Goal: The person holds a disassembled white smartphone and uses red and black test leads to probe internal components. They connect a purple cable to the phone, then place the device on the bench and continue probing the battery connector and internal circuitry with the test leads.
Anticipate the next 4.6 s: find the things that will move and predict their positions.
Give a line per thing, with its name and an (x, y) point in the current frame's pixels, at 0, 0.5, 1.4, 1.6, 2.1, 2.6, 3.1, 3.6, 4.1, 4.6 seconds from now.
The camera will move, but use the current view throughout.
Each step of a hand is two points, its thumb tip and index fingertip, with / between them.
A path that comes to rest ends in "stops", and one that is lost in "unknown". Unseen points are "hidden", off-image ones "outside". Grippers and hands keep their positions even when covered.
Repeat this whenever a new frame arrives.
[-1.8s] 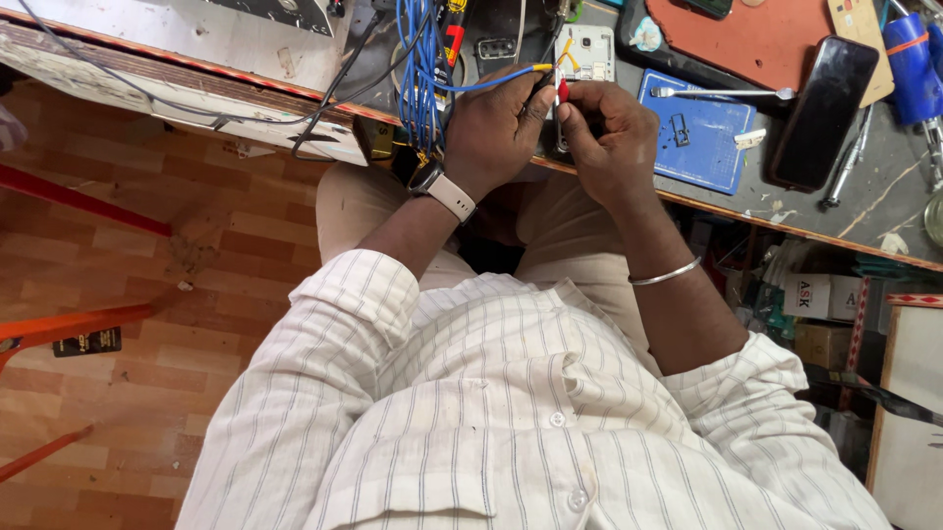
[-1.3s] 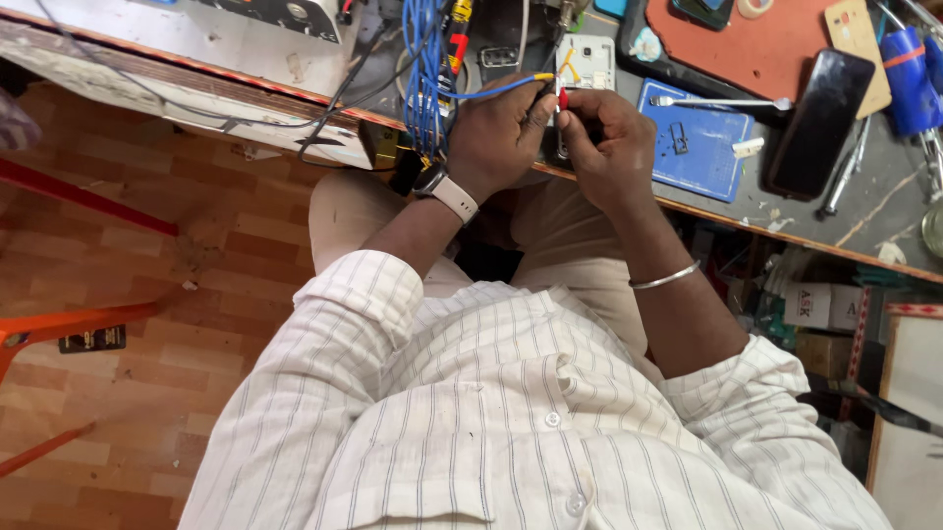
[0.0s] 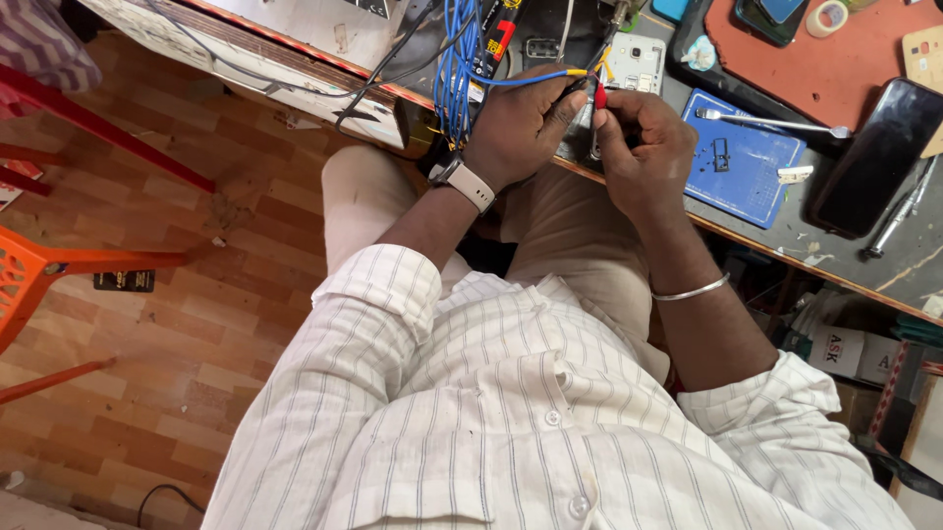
black test lead clip: (575, 87) (573, 87) (573, 88) (572, 87) (564, 93) (544, 94) (547, 88) (552, 87) stops
left hand: (586, 95)/(583, 82) (584, 97)/(581, 79) (583, 99)/(578, 85) (583, 98)/(579, 82) (575, 101)/(574, 84) (564, 100)/(565, 79) (565, 97)/(563, 80) (568, 95)/(566, 77) (573, 92)/(570, 77) (574, 91)/(573, 76)

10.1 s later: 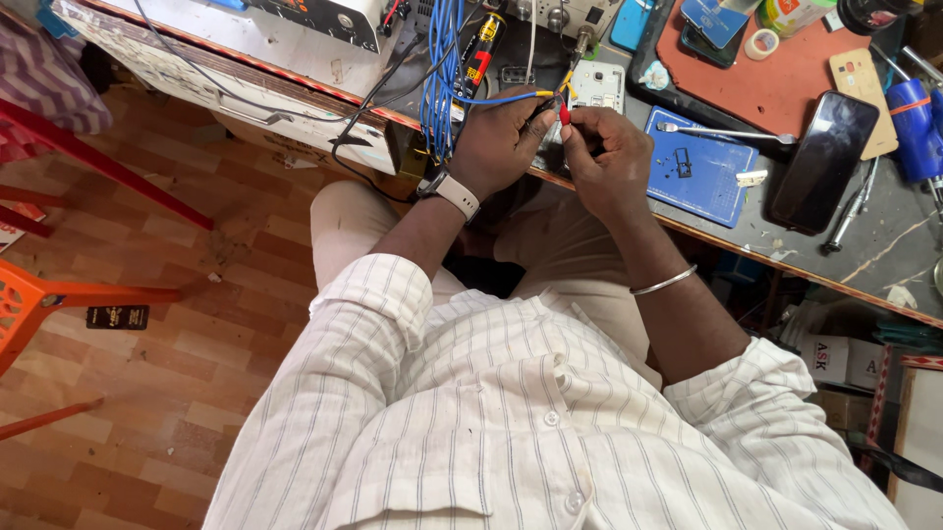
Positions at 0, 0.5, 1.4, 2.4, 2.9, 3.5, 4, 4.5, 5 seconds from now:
black Samsung phone battery: hidden hidden hidden hidden hidden hidden hidden (450, 264) (492, 279)
left hand: (555, 113)/(550, 103) (555, 112)/(552, 102) (557, 116)/(552, 104) (558, 119)/(553, 105) (555, 117)/(553, 100) (413, 225)/(407, 225) (400, 184)/(383, 184) (439, 256)/(444, 252) (481, 283)/(478, 258)
right hand: (565, 126)/(569, 116) (565, 126)/(569, 117) (566, 125)/(570, 115) (567, 126)/(570, 116) (567, 124)/(570, 117) (569, 127)/(574, 119) (572, 139)/(579, 132) (577, 130)/(582, 128) (561, 122)/(571, 119)

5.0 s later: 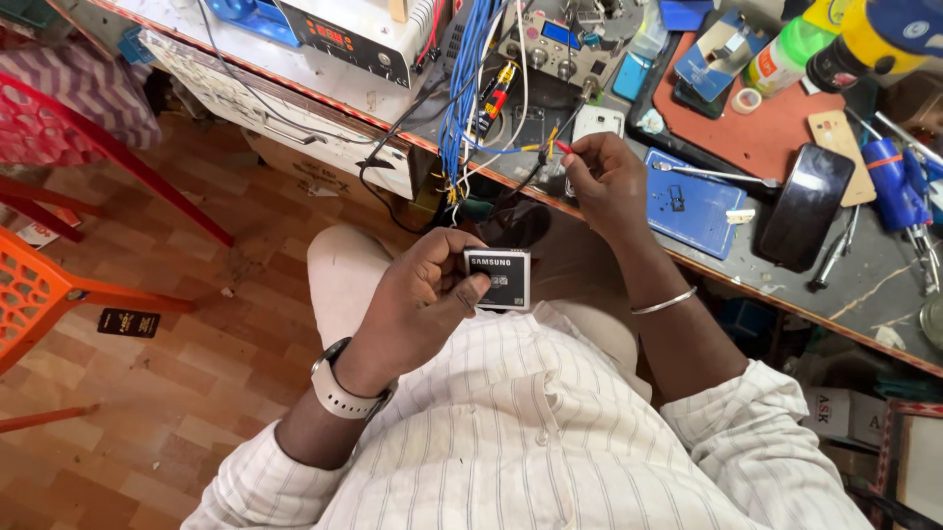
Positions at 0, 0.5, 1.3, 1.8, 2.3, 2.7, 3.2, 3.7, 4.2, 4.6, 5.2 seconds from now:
red test lead clip: (563, 147) (547, 186) (566, 135) (568, 124) (572, 123) (569, 124) (570, 126) (570, 129) (568, 132) (565, 159) (561, 145)
black test lead clip: hidden (511, 204) hidden hidden hidden hidden hidden hidden (545, 142) (546, 146) (546, 153)
black Samsung phone battery: (498, 278) (499, 232) (524, 183) (549, 161) (550, 158) (548, 160) (550, 158) (546, 160) (546, 152) hidden hidden
left hand: (487, 281)/(486, 258) (485, 238)/(481, 218) (516, 186)/(511, 169) (543, 166)/(537, 149) (541, 164)/(535, 144) (540, 164)/(533, 144) (540, 164)/(534, 142) (539, 165)/(526, 151) (554, 146)/(544, 133) (546, 164)/(550, 143) (538, 173)/(535, 150)
right hand: (567, 155)/(576, 154) (562, 180)/(550, 183) (575, 143)/(559, 136) (573, 125)/(559, 113) (572, 133)/(563, 119) (569, 136)/(567, 120) (571, 138)/(564, 118) (569, 144)/(566, 120) (567, 149)/(566, 127) (568, 159)/(557, 138) (559, 158)/(553, 137)

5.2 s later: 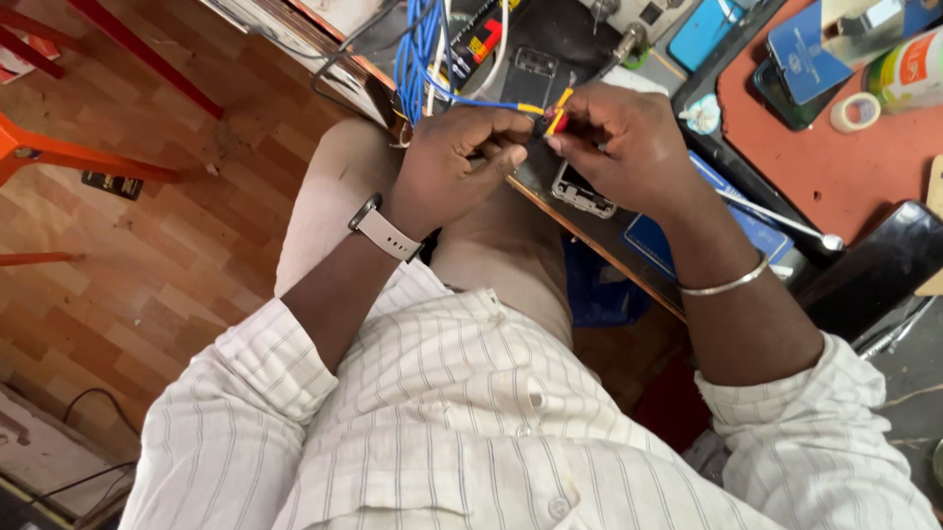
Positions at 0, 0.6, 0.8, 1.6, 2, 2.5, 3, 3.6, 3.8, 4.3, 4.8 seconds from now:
red test lead clip: (558, 124) (570, 106) (568, 111) (567, 109) (567, 111) (569, 110) (567, 112) (565, 110) (566, 109) (562, 111) (559, 121)
black test lead clip: (536, 130) (534, 108) (534, 111) (535, 108) (533, 110) (533, 110) (534, 112) (531, 111) (532, 112) hidden hidden
left hand: (519, 155)/(522, 123) (527, 125)/(523, 100) (527, 127)/(523, 103) (525, 123)/(521, 99) (525, 125)/(521, 102) (525, 126)/(521, 102) (524, 129)/(521, 106) (520, 127)/(517, 105) (521, 127)/(518, 105) (441, 242)/(431, 240) (452, 122)/(441, 85)
right hand: (552, 141)/(550, 110) (561, 125)/(572, 116) (562, 129)/(566, 114) (562, 127)/(570, 114) (562, 130)/(570, 114) (562, 126)/(568, 108) (562, 131)/(569, 114) (559, 131)/(566, 109) (558, 132)/(565, 110) (557, 133)/(559, 108) (552, 142)/(554, 114)

